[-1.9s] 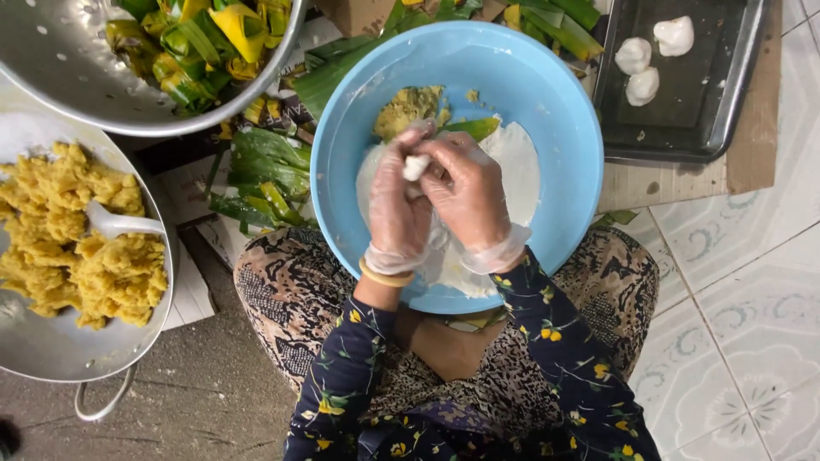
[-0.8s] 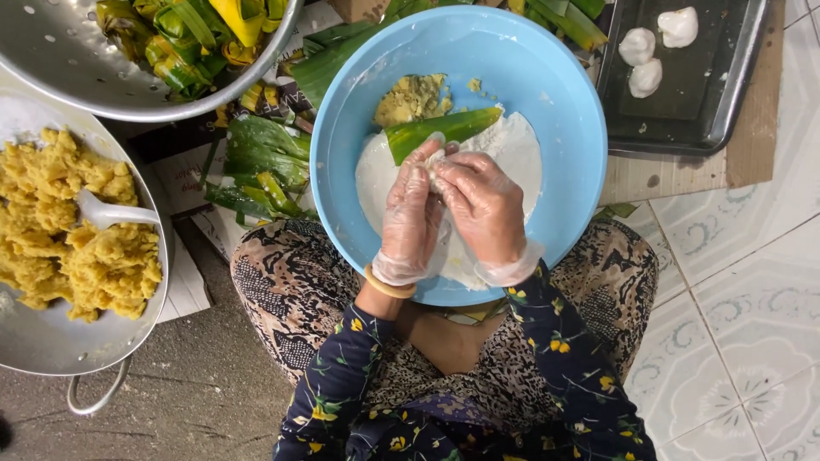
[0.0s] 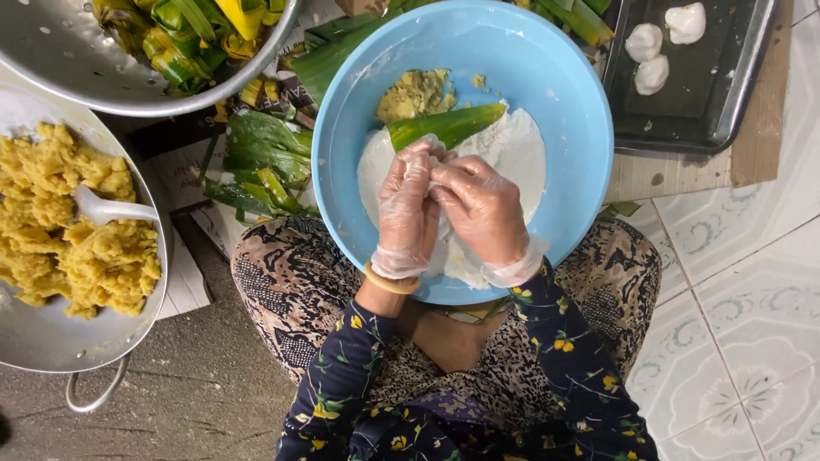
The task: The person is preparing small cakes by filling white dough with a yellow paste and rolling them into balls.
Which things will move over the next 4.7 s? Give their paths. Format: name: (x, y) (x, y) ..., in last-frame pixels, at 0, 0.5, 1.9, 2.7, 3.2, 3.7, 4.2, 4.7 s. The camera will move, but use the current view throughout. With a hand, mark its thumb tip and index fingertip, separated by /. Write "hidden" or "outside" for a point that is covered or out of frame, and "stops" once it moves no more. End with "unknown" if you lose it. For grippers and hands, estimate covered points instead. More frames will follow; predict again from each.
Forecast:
white dough ball: (433, 166) (418, 193) (433, 172) (461, 201) (486, 225) (510, 220) outside outside
left hand: (415, 157)/(423, 144) (372, 165)/(422, 126) (418, 173)/(401, 112) (429, 174)/(378, 96) (498, 175)/(439, 134) (504, 194)/(488, 115) (418, 171)/(431, 131) (481, 128)/(493, 111)
right hand: (435, 186)/(428, 175) (467, 187)/(462, 171) (441, 195)/(448, 137) (479, 203)/(452, 159) (538, 220)/(491, 165) (514, 228)/(501, 177) (651, 81)/(660, 48) (510, 145)/(509, 86)

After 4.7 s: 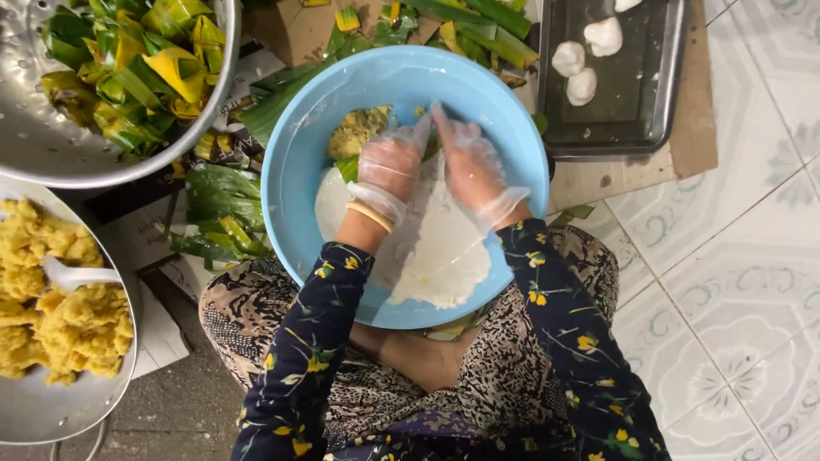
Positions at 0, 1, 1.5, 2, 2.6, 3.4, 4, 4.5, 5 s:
white dough ball: hidden hidden hidden hidden hidden (464, 170) (374, 190) (380, 182) (410, 188)
green banana leaf strip: (350, 166) (339, 161) (419, 133) (422, 144) (341, 174) (367, 188) (371, 167) stops
left hand: (417, 146)/(427, 128) (398, 148)/(421, 101) (403, 133)/(417, 107) (407, 137)/(416, 106) (414, 151)/(418, 123) (451, 207)/(444, 173) (362, 163)/(376, 152) (344, 156)/(384, 144) (376, 165)/(412, 145)
right hand: (450, 158)/(435, 105) (440, 164)/(424, 149) (436, 165)/(410, 160) (413, 185)/(419, 168) (448, 175)/(444, 158) (466, 169)/(458, 148) (463, 157)/(450, 121) (451, 165)/(449, 157) (414, 204)/(409, 187)

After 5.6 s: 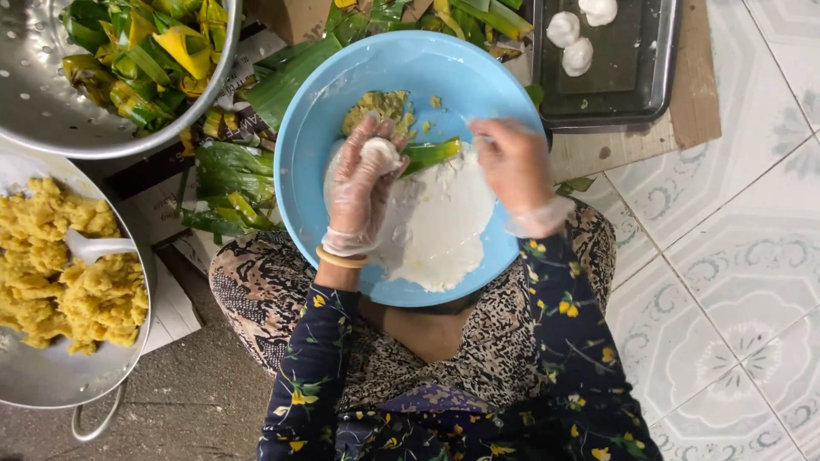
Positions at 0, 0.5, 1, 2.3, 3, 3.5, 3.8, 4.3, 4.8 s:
white dough ball: (379, 155) (388, 164) (406, 167) (345, 153) (332, 155) (350, 153) (355, 156) (359, 159) (348, 161)
left hand: (379, 151)/(370, 118) (400, 168)/(386, 131) (392, 158)/(401, 131) (357, 154)/(333, 122) (341, 151)/(325, 125) (348, 153)/(339, 122) (350, 158)/(339, 127) (351, 154)/(344, 124) (333, 152)/(335, 129)
right hand: (471, 142)/(466, 122) (449, 156)/(448, 128) (409, 177)/(410, 160) (434, 189)/(431, 183) (386, 128)/(379, 109) (402, 135)/(395, 125) (385, 147)/(383, 134) (394, 145)/(389, 136) (419, 127)/(410, 114)

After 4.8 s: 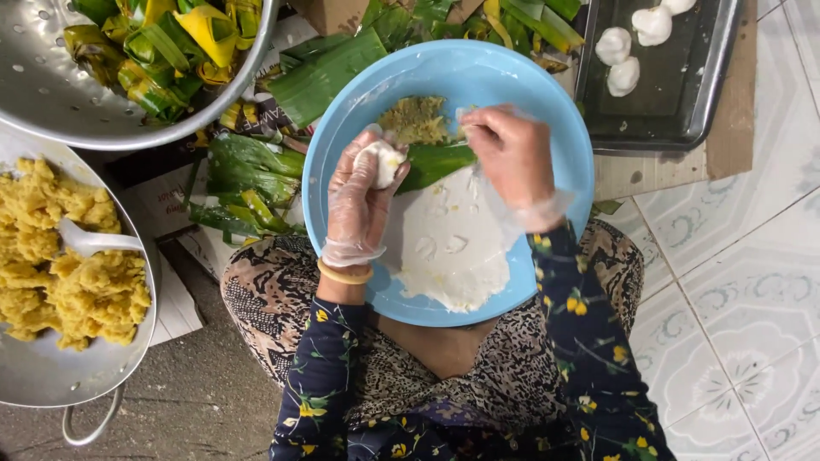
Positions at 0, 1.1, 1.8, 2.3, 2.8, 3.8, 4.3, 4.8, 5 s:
white dough ball: (381, 164) (397, 156) (434, 174) (428, 179) (424, 171) (424, 185) (389, 183) (425, 203) (457, 209)
left hand: (367, 153)/(370, 129) (371, 147)/(386, 119) (429, 182)/(435, 142) (410, 170)/(425, 146) (384, 165)/(415, 133) (412, 179)/(410, 144) (379, 155)/(388, 146) (373, 189)/(414, 149) (373, 156)/(376, 127)
right hand: (461, 135)/(454, 121) (406, 165)/(397, 148) (428, 186)/(441, 154) (430, 182)/(432, 168) (418, 199)/(425, 164) (426, 200)/(419, 172) (460, 205)/(457, 190) (419, 204)/(407, 174) (461, 189)/(438, 174)

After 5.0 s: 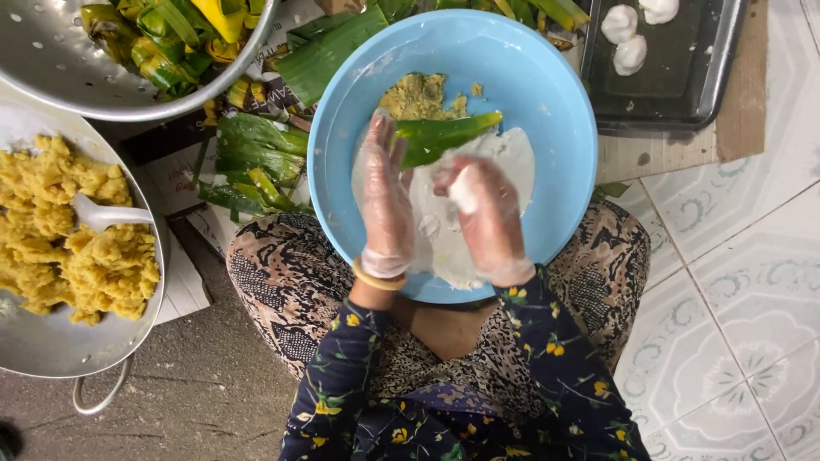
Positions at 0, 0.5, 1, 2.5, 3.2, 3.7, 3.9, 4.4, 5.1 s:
white dough ball: (463, 190) (483, 203) (441, 181) (468, 199) hidden hidden hidden hidden hidden
green banana leaf strip: (438, 134) (438, 134) (438, 134) (438, 134) (438, 134) (473, 88) (496, 103) (496, 112) (486, 105)
left hand: (379, 131)/(383, 107) (467, 188)/(459, 148) (423, 170)/(433, 155) (438, 162)/(423, 99) (481, 154)/(503, 120) (463, 109)/(477, 77) (471, 129)/(489, 87) (466, 123)/(485, 92) (455, 125)/(477, 109)
right hand: (467, 169)/(445, 155) (526, 141)/(502, 93) (443, 190)/(441, 168) (471, 194)/(471, 161) (555, 142)/(544, 125) (489, 145)/(504, 99) (475, 152)/(490, 120) (480, 164)/(475, 129) (486, 143)/(483, 129)

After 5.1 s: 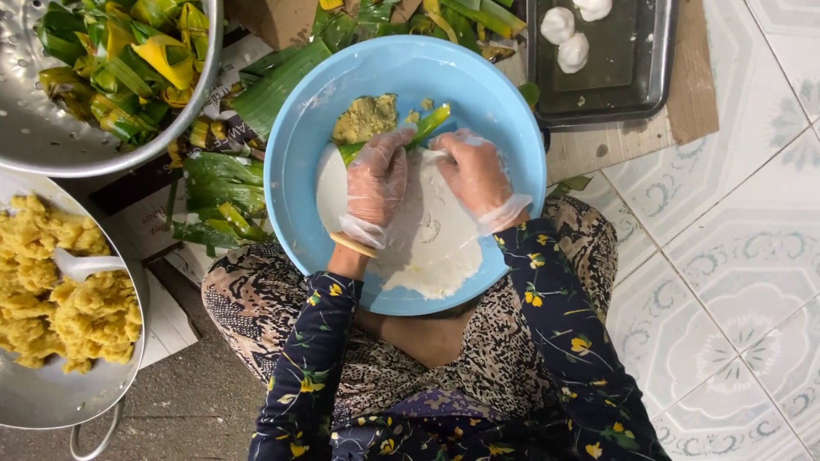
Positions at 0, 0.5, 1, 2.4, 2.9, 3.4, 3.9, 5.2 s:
white dough ball: hidden hidden (446, 167) (370, 178) (333, 169) (345, 173) (347, 169) (364, 159)
green banana leaf strip: (416, 132) (417, 128) (416, 131) (345, 147) stops
left hand: (398, 152)/(416, 135) (411, 156)/(428, 142) (408, 157)/(424, 143) (373, 167)/(368, 163) (319, 159)/(318, 153) (330, 162)/(329, 148) (331, 160)/(328, 144) (357, 164)/(354, 141)
right hand: (438, 162)/(434, 150) (457, 179)/(463, 140) (441, 179)/(452, 158) (412, 180)/(400, 166) (382, 129)/(373, 109) (388, 120)/(386, 116) (384, 121)/(382, 114) (369, 175)/(376, 145)

